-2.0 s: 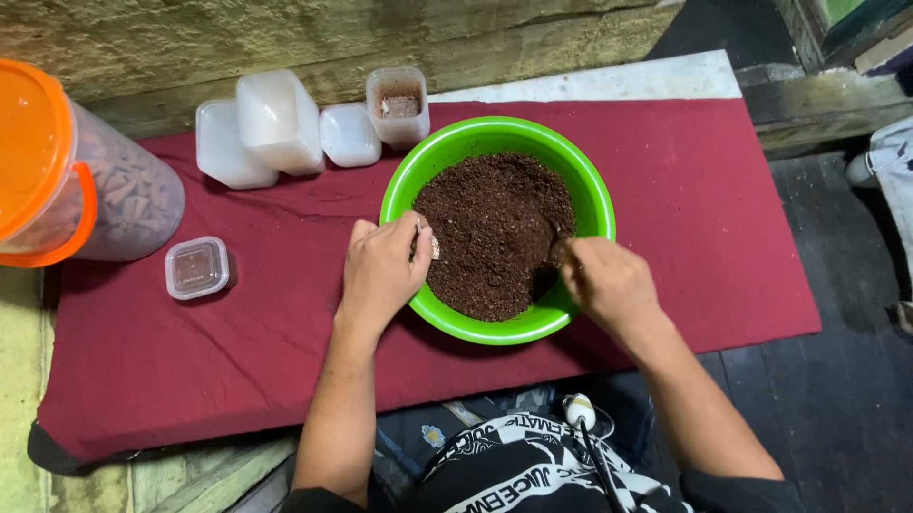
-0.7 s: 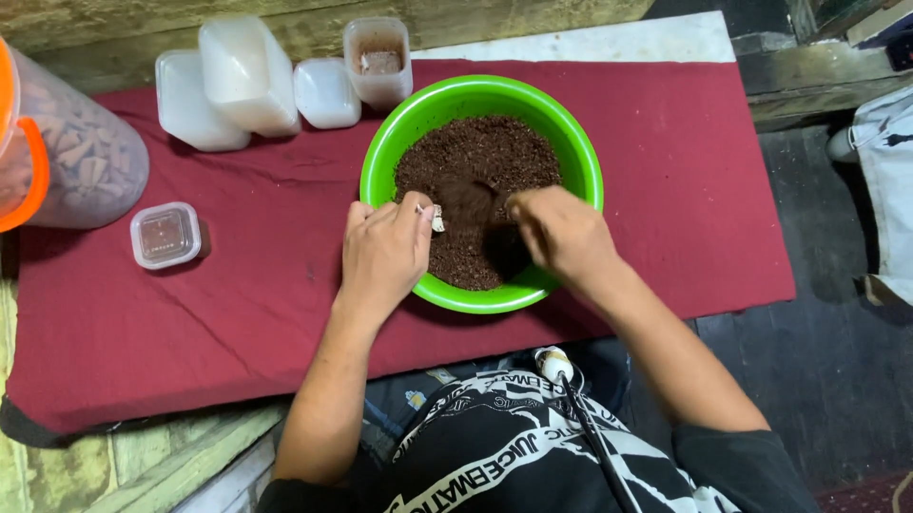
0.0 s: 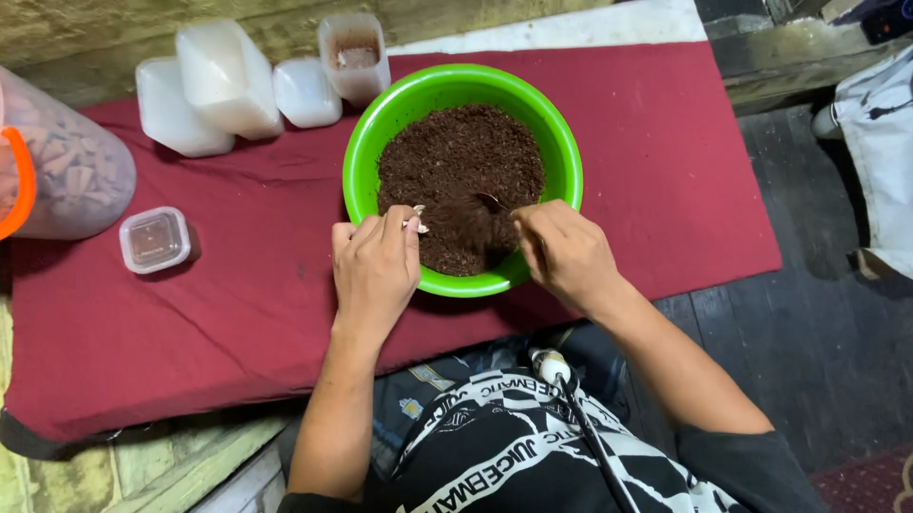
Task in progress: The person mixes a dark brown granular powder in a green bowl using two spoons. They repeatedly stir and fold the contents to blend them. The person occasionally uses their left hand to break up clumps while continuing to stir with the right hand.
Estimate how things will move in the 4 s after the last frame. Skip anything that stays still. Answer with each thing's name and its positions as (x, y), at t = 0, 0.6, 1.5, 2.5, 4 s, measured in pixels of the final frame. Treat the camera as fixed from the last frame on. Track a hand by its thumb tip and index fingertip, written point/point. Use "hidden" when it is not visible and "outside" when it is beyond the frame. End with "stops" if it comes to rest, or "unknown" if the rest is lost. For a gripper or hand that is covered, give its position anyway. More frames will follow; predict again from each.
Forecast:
small white plastic spoon: (417, 221) (390, 188) (399, 205) (404, 192) (414, 196)
metal spoon: (495, 205) (499, 113) (499, 202) (505, 164) (524, 194)
left hand: (415, 220)/(413, 223) (388, 195)/(387, 194) (396, 206)/(394, 206) (404, 200)/(405, 200) (412, 197)/(412, 199)
right hand: (519, 226)/(512, 226) (522, 130)/(513, 117) (531, 211)/(520, 207) (550, 186)/(543, 183) (555, 190)/(556, 195)

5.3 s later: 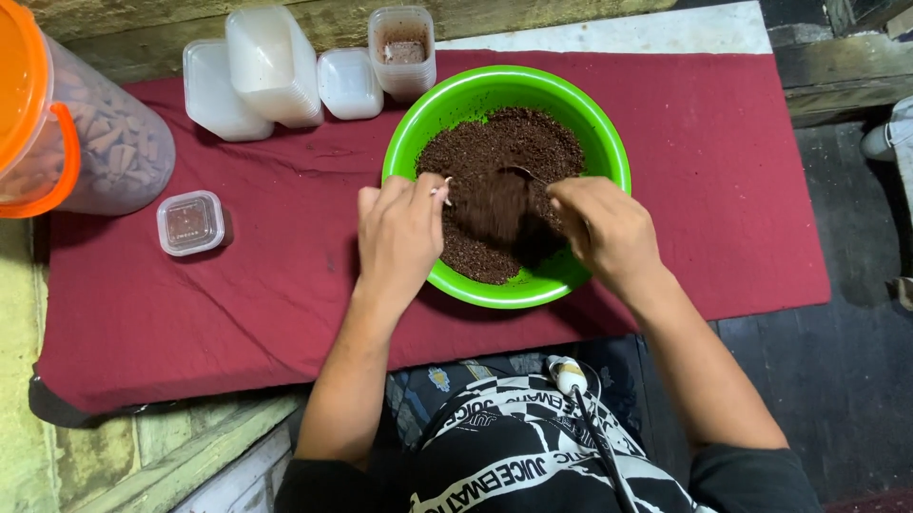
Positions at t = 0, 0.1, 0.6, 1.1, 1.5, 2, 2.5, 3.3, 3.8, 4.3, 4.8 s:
small white plastic spoon: (444, 191) (432, 194) (421, 202) (413, 157) (424, 207) (411, 211) (432, 187) (412, 197) (454, 223) (433, 195) (434, 223)
metal spoon: (525, 175) (540, 170) (548, 185) (535, 112) (519, 194) (582, 192) (550, 171) (571, 176) (514, 213) (505, 176) (531, 206)
left hand: (444, 192)/(441, 193) (426, 199)/(425, 199) (416, 204)/(415, 205) (413, 162)/(413, 159) (416, 216)/(417, 218) (408, 210)/(408, 207) (433, 188)/(431, 191) (406, 199)/(403, 202) (454, 230)/(450, 231) (429, 196)/(430, 197) (428, 224)/(429, 225)
right hand: (556, 198)/(546, 193) (576, 203)/(565, 196) (584, 212)/(575, 205) (563, 121)/(550, 113) (572, 220)/(555, 207) (602, 206)/(607, 200) (566, 183)/(561, 177) (601, 175)/(601, 176) (547, 228)/(540, 234) (550, 196)/(531, 190) (558, 232)/(549, 226)

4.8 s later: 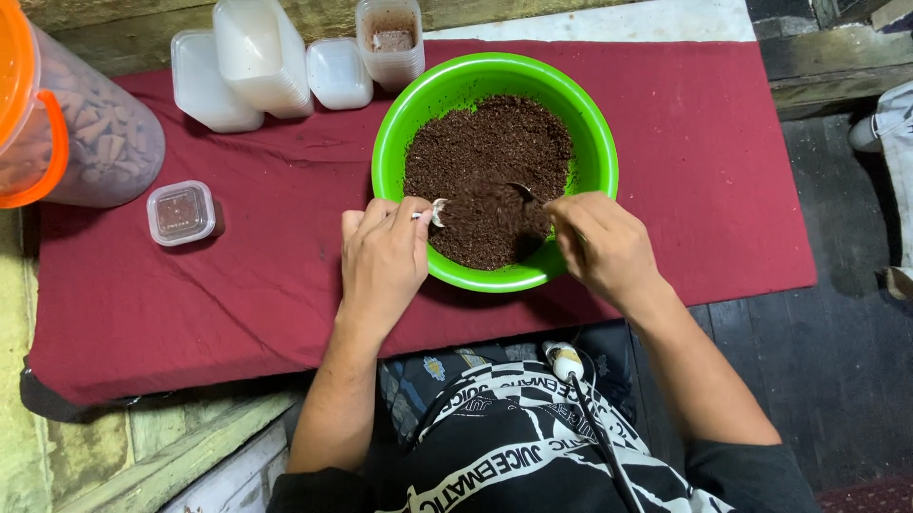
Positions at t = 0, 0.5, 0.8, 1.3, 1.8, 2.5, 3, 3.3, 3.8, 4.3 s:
small white plastic spoon: (434, 212) (415, 211) (426, 218) (420, 218) (416, 203) (431, 185) (422, 162) (429, 178) (434, 214) (410, 224)
metal spoon: (529, 195) (565, 201) (554, 195) (553, 206) (542, 211) (529, 176) (535, 126) (535, 151) (518, 211) (483, 252)
left hand: (428, 213)/(429, 215) (411, 212)/(411, 213) (420, 215)/(419, 220) (411, 210)/(409, 217) (409, 188)/(402, 195) (420, 181)/(419, 186) (408, 164)/(410, 164) (413, 185)/(417, 184) (422, 221)/(425, 219) (401, 222)/(401, 224)
right hand: (557, 221)/(548, 215) (582, 208)/(585, 203) (592, 187)/(592, 191) (580, 194)/(588, 196) (563, 189)/(574, 198) (562, 179)/(561, 179) (568, 133)/(557, 127) (576, 156)/(566, 149) (557, 227)/(549, 223) (507, 268)/(504, 263)

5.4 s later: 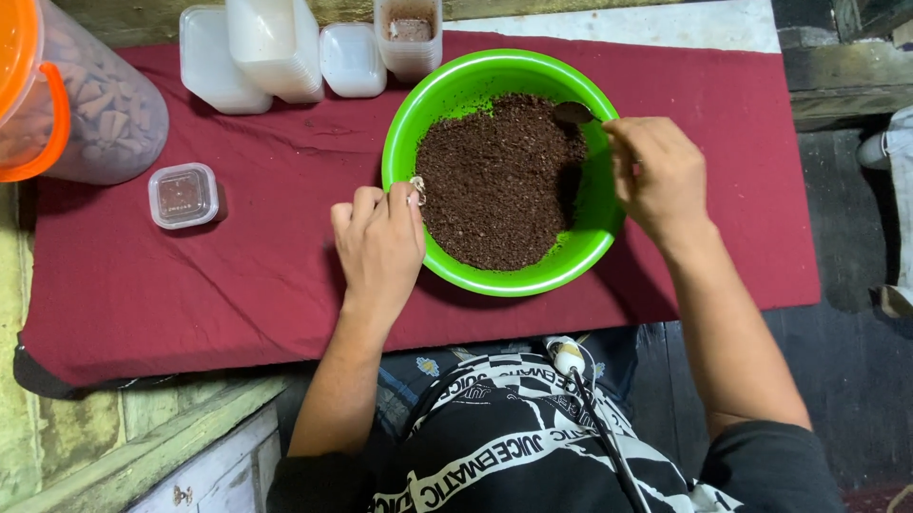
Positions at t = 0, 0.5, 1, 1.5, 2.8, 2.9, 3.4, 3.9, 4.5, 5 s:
small white plastic spoon: (417, 191) (424, 205) (431, 228) (420, 178) (432, 159) (439, 145) (454, 225) (417, 209) (436, 210) (463, 231)
metal spoon: (581, 115) (580, 223) (540, 255) (525, 240) (547, 121) (534, 107) (527, 237) (592, 174) (565, 184) (519, 241)
left hand: (412, 194)/(412, 196) (427, 206)/(423, 209) (417, 209)/(413, 210) (419, 175)/(414, 177) (419, 162)/(419, 158) (429, 152)/(432, 143) (446, 242)/(451, 235) (407, 219)/(411, 213) (431, 221)/(432, 217) (458, 240)/(456, 238)
right hand: (617, 139)/(605, 128) (598, 222)/(601, 223) (577, 230)/(577, 234) (549, 218)/(557, 224) (588, 138)/(575, 128) (563, 119)/(556, 110) (571, 258)/(556, 246) (617, 197)/(611, 185) (601, 216)/(592, 198) (554, 256)/(539, 247)

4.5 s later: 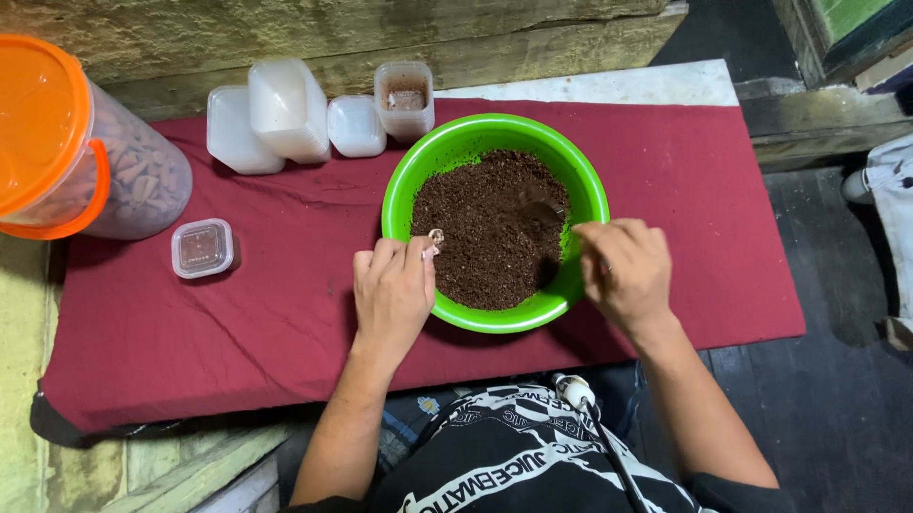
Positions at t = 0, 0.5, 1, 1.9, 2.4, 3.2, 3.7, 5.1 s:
small white plastic spoon: (434, 242) (458, 260) (441, 215) (419, 220) (425, 251) (453, 270) (424, 223) (433, 214)
metal spoon: (549, 217) (510, 269) (515, 194) (549, 169) (550, 255) (504, 273) (553, 202) (494, 225)
left hand: (429, 252)/(430, 249) (454, 268)/(452, 267) (438, 219)/(438, 217) (415, 214)/(409, 218) (424, 250)/(423, 255) (442, 276)/(445, 273) (422, 227)/(423, 227) (429, 206)/(426, 205)
right hand: (583, 245)/(574, 228) (542, 281)/(528, 273) (542, 204)/(530, 196) (563, 177)/(568, 181) (565, 265)/(566, 257) (544, 292)/(531, 284) (584, 220)/(571, 210) (508, 214)/(506, 221)

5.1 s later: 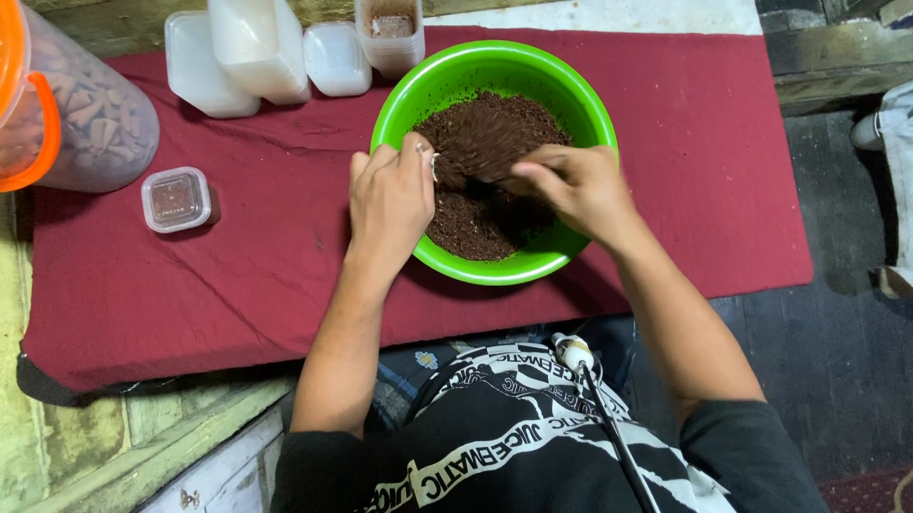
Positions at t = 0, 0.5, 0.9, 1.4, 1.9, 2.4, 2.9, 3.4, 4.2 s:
small white plastic spoon: (432, 165) (438, 151) (430, 121) (456, 171) (442, 195) (426, 174) (428, 184) (426, 183) (440, 163)
metal spoon: (499, 177) (488, 180) (575, 170) (518, 162) (504, 155) (565, 141) (554, 183) (556, 163) (564, 152)
left hand: (428, 156)/(424, 154) (439, 157)/(435, 157) (429, 119)/(429, 118) (452, 172)/(453, 170) (439, 192)/(440, 192) (420, 180)/(424, 177) (427, 186)/(425, 186) (425, 185)/(424, 188) (430, 166)/(432, 164)
right hand: (516, 165)/(513, 173) (505, 182)/(499, 181) (589, 170)/(582, 166) (558, 190)/(543, 178) (521, 151)/(508, 149) (590, 165)/(583, 154) (568, 196)/(563, 190) (597, 191)/(584, 183) (595, 159)/(585, 154)

